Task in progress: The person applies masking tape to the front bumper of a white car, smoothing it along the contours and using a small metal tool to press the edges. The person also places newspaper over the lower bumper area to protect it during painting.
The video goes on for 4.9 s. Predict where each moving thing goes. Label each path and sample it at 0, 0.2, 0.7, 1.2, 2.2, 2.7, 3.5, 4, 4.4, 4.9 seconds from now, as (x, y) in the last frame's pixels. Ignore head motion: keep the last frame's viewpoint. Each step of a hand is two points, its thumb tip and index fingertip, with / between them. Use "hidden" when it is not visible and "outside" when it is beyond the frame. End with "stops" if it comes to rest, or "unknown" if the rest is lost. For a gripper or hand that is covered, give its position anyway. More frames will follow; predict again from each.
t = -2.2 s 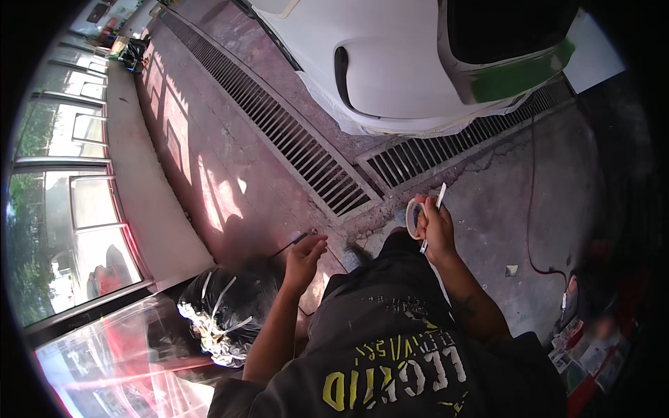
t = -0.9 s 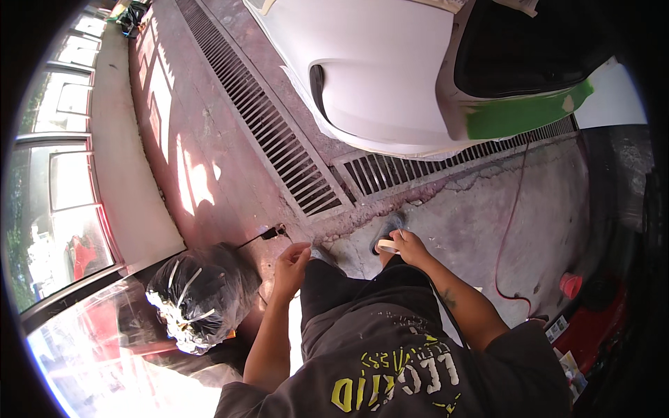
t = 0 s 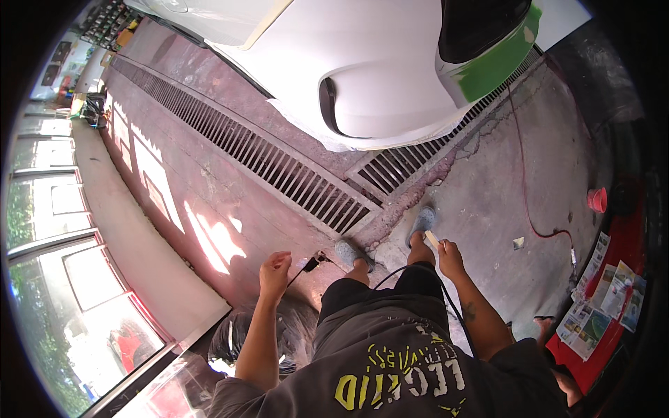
masking tape roll: (432, 239) (428, 239) (421, 236) (443, 232) (373, 195) (357, 179) (369, 184) (377, 185) (426, 161) (427, 207)
slim metal utility knife: hidden hidden hidden (451, 236) (400, 201) (371, 183) hidden hidden (430, 164) (441, 161)
short masking tape strip: hidden hidden hidden hidden hidden hidden hidden (370, 190) (332, 181) (315, 140)
left hand: (288, 257)/(289, 254) (296, 254)/(296, 252) (309, 246)/(307, 242) (293, 211)/(294, 209) (353, 183)/(350, 178) (349, 183)/(343, 175) (364, 191)/(361, 193) (369, 191)/(366, 193) (330, 187)/(328, 189) (315, 149)/(302, 149)
right hand: (439, 245)/(439, 243) (434, 246)/(433, 244) (429, 238)/(429, 239) (441, 235)/(440, 241) (377, 199)/(377, 196) (367, 189)/(362, 183) (373, 187)/(377, 186) (375, 185)/(381, 186) (426, 159)/(427, 163) (421, 211)/(421, 206)

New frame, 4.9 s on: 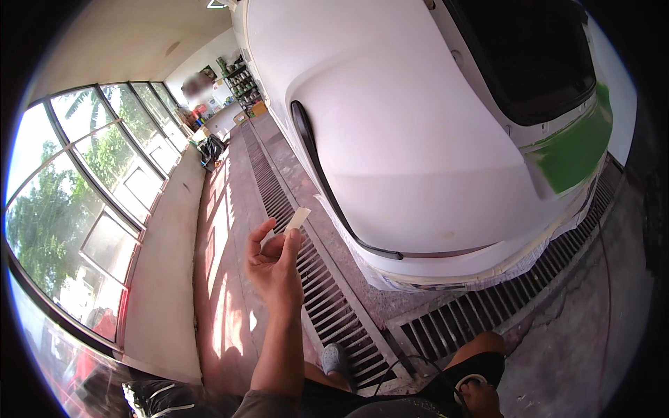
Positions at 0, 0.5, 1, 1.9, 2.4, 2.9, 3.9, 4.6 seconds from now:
slim metal utility knife: (509, 315) (537, 298) (588, 255) (330, 123) (337, 129) (304, 136) (309, 138) (313, 140)
short masking tape strip: (298, 218) (307, 140) (324, 136) (318, 141) (312, 149) (315, 144) stops
left hand: (291, 229)/(278, 224) (308, 158)/(301, 154) (330, 156)/(322, 150) (317, 157)/(317, 151) (311, 164)/(306, 160) (317, 157)/(309, 153) (317, 156)/(315, 151) (320, 159)/(315, 153)
right hand: (459, 394)/(463, 387) (479, 367)/(478, 373) (567, 210)/(544, 218) (357, 120)/(356, 114) (365, 124)/(363, 119) (336, 113)/(326, 116) (334, 111)/(332, 115) (343, 112)/(343, 111)

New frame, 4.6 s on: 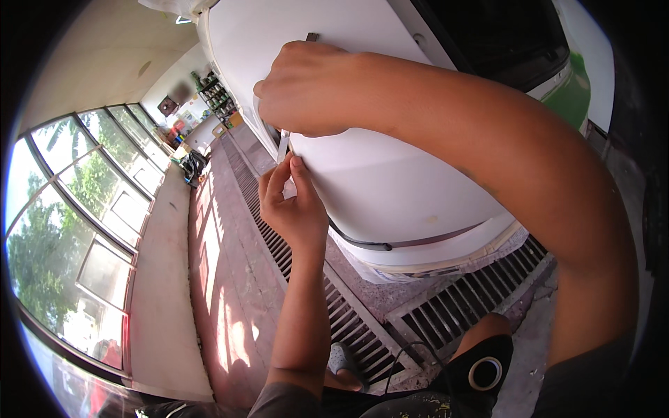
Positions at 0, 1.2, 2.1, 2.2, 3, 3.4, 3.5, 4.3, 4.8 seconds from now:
slim metal utility knife: (284, 141) (524, 288) hidden hidden hidden (483, 305) (411, 268) (291, 174) (292, 170)
short masking tape strip: (290, 145) (282, 152) hidden hidden hidden (279, 149) (276, 153) (283, 153) (283, 153)
left hand: (294, 160)/(289, 154) (289, 174)/(270, 161) (275, 137)/(245, 129) (273, 135)/(243, 126) (242, 134)/(210, 127) (274, 141)/(238, 129) (271, 145)/(238, 129) (264, 147)/(260, 120) (266, 146)/(261, 120)
right hand: (311, 110)/(310, 108) (511, 271)/(507, 261) (481, 373)/(486, 359) (482, 373)/(487, 359) (523, 348)/(530, 333) (475, 308)/(465, 273) (422, 292)/(411, 252) (294, 199)/(293, 170) (295, 195)/(296, 169)

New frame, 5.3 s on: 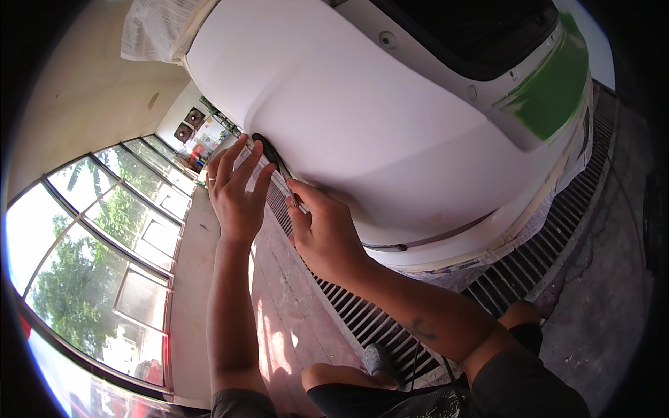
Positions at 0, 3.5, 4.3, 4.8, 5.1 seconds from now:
slim metal utility knife: (292, 189) hidden (517, 384) (508, 332) (353, 254)
left hand: (269, 166)/(259, 145) (368, 263)/(367, 261) (310, 262)/(305, 258) (265, 175)/(243, 154) (274, 169)/(257, 139)

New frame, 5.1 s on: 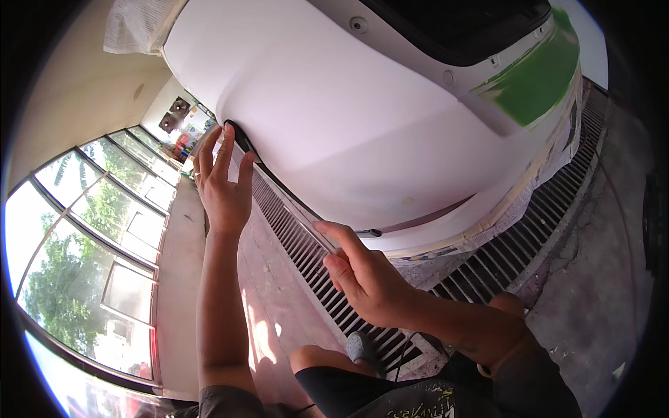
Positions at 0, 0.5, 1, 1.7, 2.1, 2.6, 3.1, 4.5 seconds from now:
masking tape roll: (485, 369) hidden hidden hidden hidden (490, 354) (512, 304) (448, 293)
slim metal utility knife: (322, 238) (282, 183) (268, 172) (270, 173) (284, 186) (488, 327) (521, 313) (454, 314)
left hand: (248, 156)/(231, 127) (252, 158)/(236, 128) (254, 160)/(237, 129) (252, 159)/(235, 129) (252, 159)/(235, 128) (250, 164)/(231, 129) (285, 243)/(274, 231) (423, 302)/(422, 293)
right hand: (330, 263)/(320, 227) (289, 218)/(286, 179) (272, 197)/(273, 166) (273, 190)/(272, 168) (286, 208)/(285, 185) (488, 342)/(489, 329) (502, 325)/(507, 311) (440, 319)/(438, 304)

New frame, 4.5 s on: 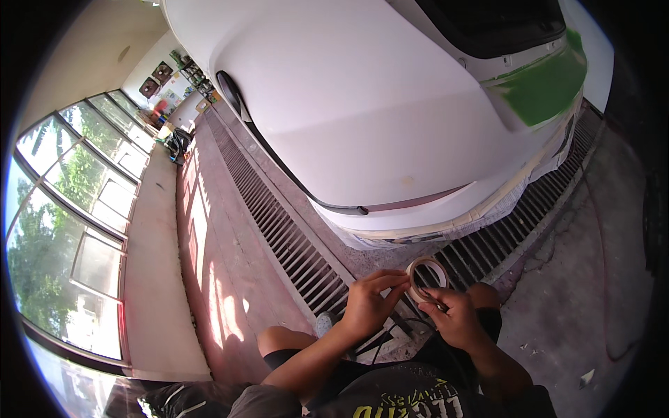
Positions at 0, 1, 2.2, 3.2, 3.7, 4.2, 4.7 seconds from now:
masking tape roll: (428, 280) (433, 273) (430, 276) (458, 269) (475, 346) (464, 367) (464, 367)
slim metal utility knife: (435, 302) (437, 293) (440, 280) (448, 275) (480, 265) (522, 249) (267, 27)
short masking tape strip: hidden hidden hidden (429, 282) (257, 216) (237, 107) (254, 92)
left hand: (404, 288)/(403, 278) (406, 273)/(406, 267) (411, 281)/(407, 278) (417, 284)/(412, 283) (253, 236)/(246, 240) (244, 136)/(237, 132) (262, 120)/(255, 116)
right hand: (420, 306)/(419, 290) (427, 298)/(430, 284) (426, 287)/(434, 277) (447, 278)/(458, 280) (467, 356)/(469, 350) (508, 243)/(496, 243) (305, 40)/(282, 9)

